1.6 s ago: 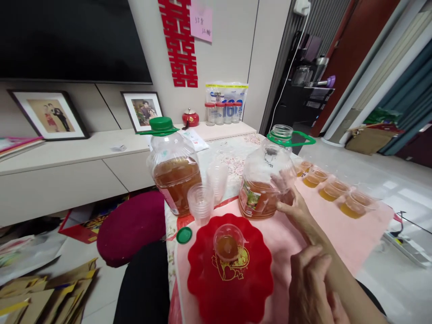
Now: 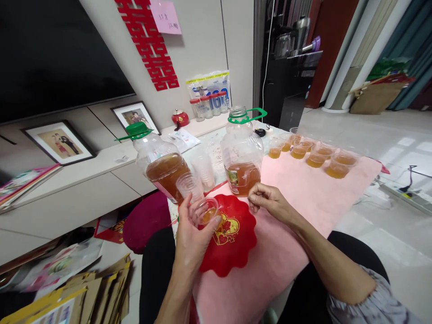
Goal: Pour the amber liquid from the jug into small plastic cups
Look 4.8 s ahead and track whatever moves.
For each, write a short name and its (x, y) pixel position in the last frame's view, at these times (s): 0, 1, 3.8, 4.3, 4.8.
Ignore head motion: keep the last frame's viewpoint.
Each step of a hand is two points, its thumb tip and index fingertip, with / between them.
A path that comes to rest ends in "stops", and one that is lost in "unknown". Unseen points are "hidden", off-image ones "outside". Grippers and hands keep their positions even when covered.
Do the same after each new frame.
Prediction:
small clear plastic cup: (206, 214) (237, 224) (291, 156) stops
left hand: (219, 212)/(191, 195) (250, 231)/(220, 199) unknown
right hand: (248, 196)/(252, 202) (247, 212)/(254, 215) (298, 149)/(295, 150) (300, 151)/(296, 153) (295, 160)/(292, 164)

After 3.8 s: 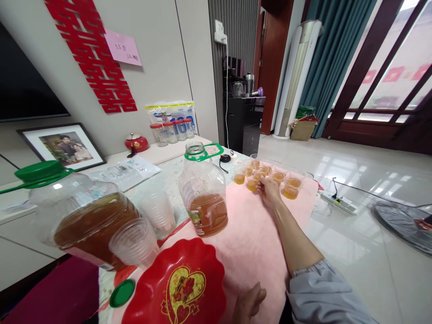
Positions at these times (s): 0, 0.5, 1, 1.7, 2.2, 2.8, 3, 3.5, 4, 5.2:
open clear jug with green handle: (203, 193) (203, 193) (203, 193) (203, 193) (203, 193) (203, 193) (203, 193) (203, 193) (203, 193) (212, 197)
small clear plastic cup: hidden hidden hidden hidden hidden (159, 226) (171, 272) (166, 281) (167, 288) (161, 283)
right hand: (258, 174)/(256, 175) (261, 177)/(258, 178) (257, 186)/(256, 190) (248, 189)/(247, 195) (246, 190)/(245, 195) (245, 191)/(244, 196) (246, 190)/(243, 193) (241, 193)/(242, 199) (221, 214)/(218, 187) (219, 225)/(216, 186)

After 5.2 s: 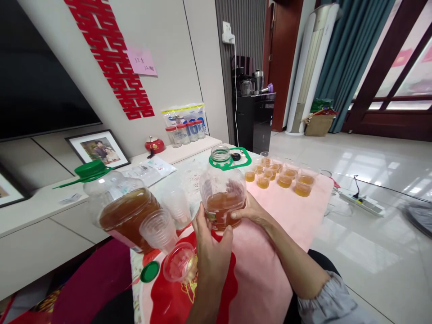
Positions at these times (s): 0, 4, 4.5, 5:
open clear jug with green handle: (223, 192) (250, 237) (240, 242) (242, 240)
right hand: (230, 217)/(227, 182) (278, 252)/(251, 204) (276, 251)/(248, 205) (273, 251)/(246, 205)

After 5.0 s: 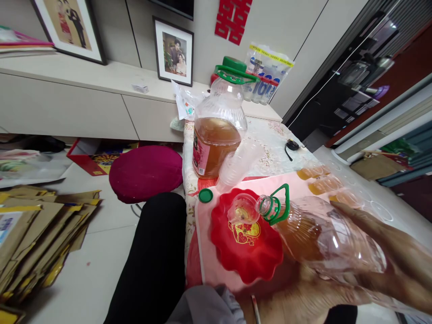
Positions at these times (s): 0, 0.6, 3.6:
left hand: (392, 313)/(360, 244) (383, 295)/(374, 260) (385, 293)/(380, 251)

